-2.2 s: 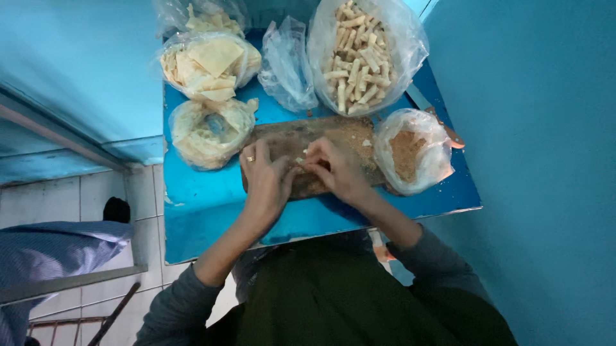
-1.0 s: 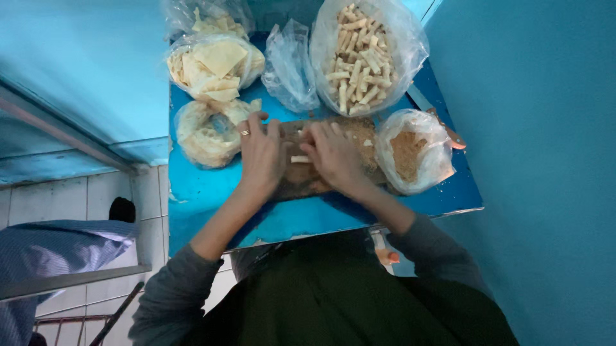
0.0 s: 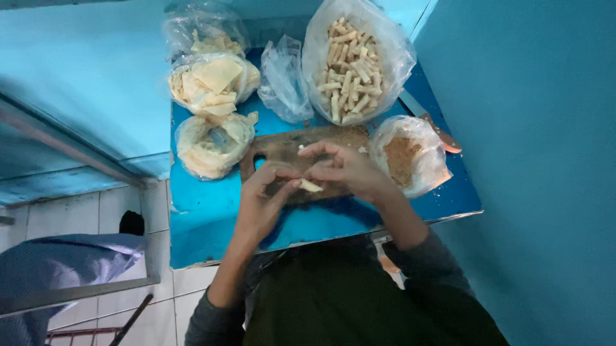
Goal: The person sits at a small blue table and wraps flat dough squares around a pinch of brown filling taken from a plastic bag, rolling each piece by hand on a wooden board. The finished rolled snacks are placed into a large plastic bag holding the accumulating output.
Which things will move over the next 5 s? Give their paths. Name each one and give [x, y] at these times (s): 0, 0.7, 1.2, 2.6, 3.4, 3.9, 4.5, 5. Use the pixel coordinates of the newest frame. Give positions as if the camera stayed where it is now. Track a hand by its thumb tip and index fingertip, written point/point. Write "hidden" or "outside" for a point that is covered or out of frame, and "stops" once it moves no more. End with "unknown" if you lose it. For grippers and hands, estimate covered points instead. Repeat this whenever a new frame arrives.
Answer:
small rolled dough snack: [309, 185] [306, 184] [312, 190] [312, 194] [313, 199] [312, 209] hidden hidden
left hand: [298, 184]/[295, 177] [293, 188]/[295, 179] [303, 206]/[303, 187] [307, 213]/[306, 196] [305, 213]/[303, 199] [311, 219]/[301, 185] [261, 205]/[256, 189] [246, 198]/[238, 186]
right hand: [315, 173]/[302, 154] [320, 192]/[321, 154] [321, 191]/[328, 157] [317, 199]/[322, 171] [334, 195]/[330, 163] [324, 204]/[316, 180] [333, 90]/[324, 59] [209, 79]/[181, 59]

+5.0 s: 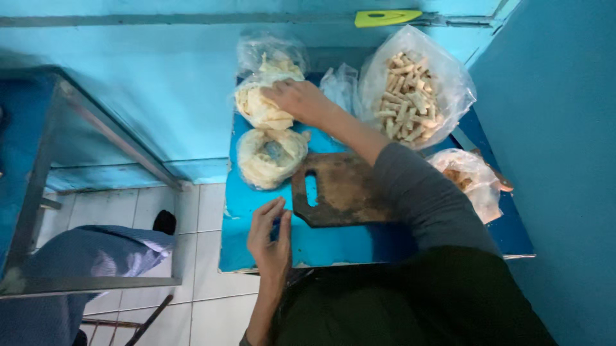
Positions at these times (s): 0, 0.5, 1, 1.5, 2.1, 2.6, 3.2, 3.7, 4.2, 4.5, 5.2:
stack of pale dough wrappers: [270, 94] [290, 66] [358, 199] [348, 193] [419, 226] [361, 157] [366, 173] [375, 204] [543, 252] [523, 223] [330, 211]
left hand: [287, 212]/[282, 200] [293, 211]/[285, 197] [277, 213]/[271, 197] [252, 237]/[230, 218] [276, 204]/[249, 185] [295, 209]/[285, 193] [289, 214]/[282, 188] [291, 214]/[286, 194] [286, 214]/[277, 201] [281, 213]/[272, 205] [305, 211]/[326, 195]
right hand: [268, 97]/[248, 78] [293, 53]/[279, 36] [363, 204]/[353, 184] [348, 200]/[346, 185] [434, 241]/[426, 226] [358, 174]/[355, 145] [361, 179]/[365, 146] [377, 213]/[383, 181] [529, 247]/[584, 238] [512, 226]/[555, 214] [343, 237]/[354, 190]

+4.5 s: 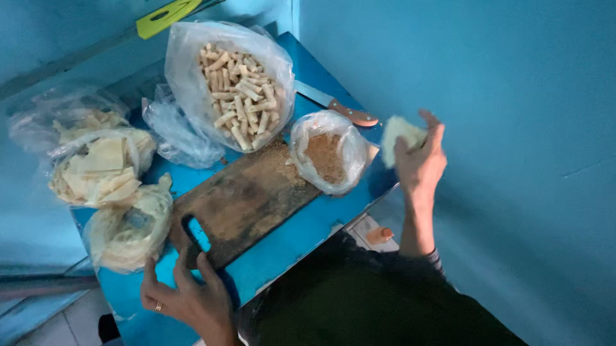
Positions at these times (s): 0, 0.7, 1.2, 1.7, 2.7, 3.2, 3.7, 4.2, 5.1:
stack of pale dough wrappers: [400, 139] [229, 239] [222, 243] [232, 239] [253, 250] [251, 249] [254, 253] [185, 295] [163, 311]
thin pale dough wrapper: hidden hidden hidden hidden hidden hidden hidden [283, 214] [230, 221]
left hand: [201, 256]/[186, 256] [217, 244]/[232, 214] [209, 256]/[227, 220] [229, 248]/[223, 217] [246, 246]/[256, 222] [236, 245]/[254, 227] [240, 249]/[260, 230] [174, 291]/[150, 279] [220, 246]/[235, 220]
right hand: [399, 143]/[421, 115] [260, 250]/[247, 199] [254, 256]/[236, 235] [258, 237]/[250, 214] [266, 237]/[257, 222] [263, 239]/[251, 226] [279, 252]/[268, 251] [293, 212]/[289, 178] [240, 241]/[234, 213]

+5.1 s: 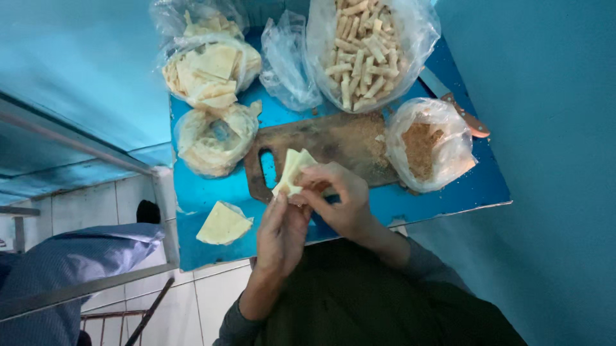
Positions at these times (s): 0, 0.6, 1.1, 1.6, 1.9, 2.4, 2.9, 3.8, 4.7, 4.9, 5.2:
thin pale dough wrapper: [295, 173] [366, 169] [301, 175] [303, 180] [336, 145] [303, 165] [305, 164] [309, 166] [329, 146] [329, 146] [334, 173]
thin pale dough wrapper: hidden hidden hidden hidden [271, 184] [253, 192] [304, 180] [312, 172] hidden hidden hidden
left hand: [279, 191]/[299, 173] [216, 215]/[190, 192] [292, 204]/[290, 186] [281, 184]/[285, 179] [253, 187]/[255, 185] [239, 201]/[240, 186] [300, 189]/[294, 188] [313, 193]/[310, 177] [330, 185]/[323, 170] [329, 186]/[323, 167] [325, 188]/[318, 170]
right hand: [298, 195]/[306, 167] [386, 160]/[381, 136] [310, 189]/[318, 173] [318, 166]/[315, 147] [353, 138]/[342, 128] [313, 190]/[303, 152] [322, 186]/[319, 155] [318, 170]/[316, 136] [263, 151]/[245, 151] [262, 146]/[247, 150] [264, 142]/[247, 148]

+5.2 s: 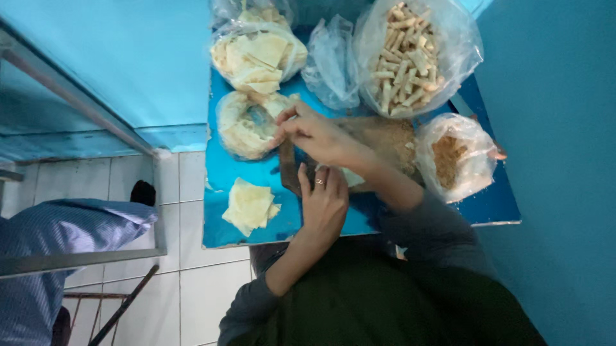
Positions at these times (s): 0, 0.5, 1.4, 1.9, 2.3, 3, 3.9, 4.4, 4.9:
thin pale dough wrapper: [352, 177] [336, 165] [341, 167] [338, 170] [336, 171] [339, 170] stops
left hand: [341, 190]/[337, 172] [336, 192]/[333, 171] [327, 197]/[328, 173] [314, 191]/[320, 170] [302, 196]/[306, 179] [301, 195]/[305, 180] [302, 193]/[297, 188] [313, 188]/[307, 179] [317, 187]/[313, 182]
right hand: [291, 137]/[275, 140] [350, 173]/[340, 146] [359, 163]/[346, 133] [448, 164]/[447, 147] [506, 168]/[531, 156] [469, 164]/[490, 154] [425, 194]/[430, 176] [423, 165]/[444, 149] [342, 193]/[335, 174]

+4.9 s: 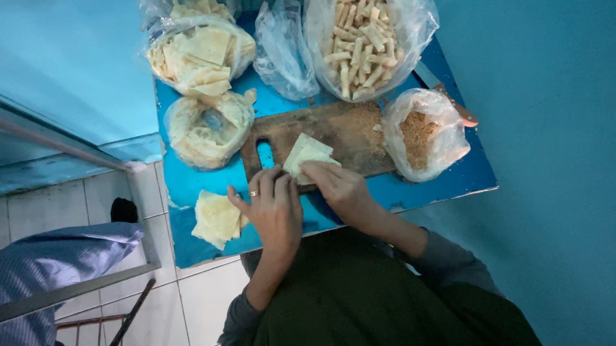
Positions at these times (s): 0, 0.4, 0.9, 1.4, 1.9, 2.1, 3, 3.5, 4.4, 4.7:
thin pale dough wrapper: [309, 159] [311, 161] [310, 160] [309, 159] [309, 154] [307, 153] [302, 149] [302, 150] [307, 149] [303, 148]
left hand: [293, 181]/[288, 177] [294, 179]/[289, 178] [292, 188]/[295, 168] [302, 178]/[298, 167] [297, 186]/[294, 174] [295, 170]/[292, 160] [293, 167]/[292, 159] [293, 161]/[291, 153] [297, 157]/[293, 151] [296, 151]/[292, 145]
right hand: [319, 183]/[307, 165] [344, 164]/[346, 136] [335, 171]/[337, 141] [328, 171]/[335, 138] [321, 179]/[313, 157] [318, 181]/[310, 155] [308, 159]/[310, 148] [305, 157]/[310, 148] [310, 155]/[309, 139] [308, 149]/[307, 139]

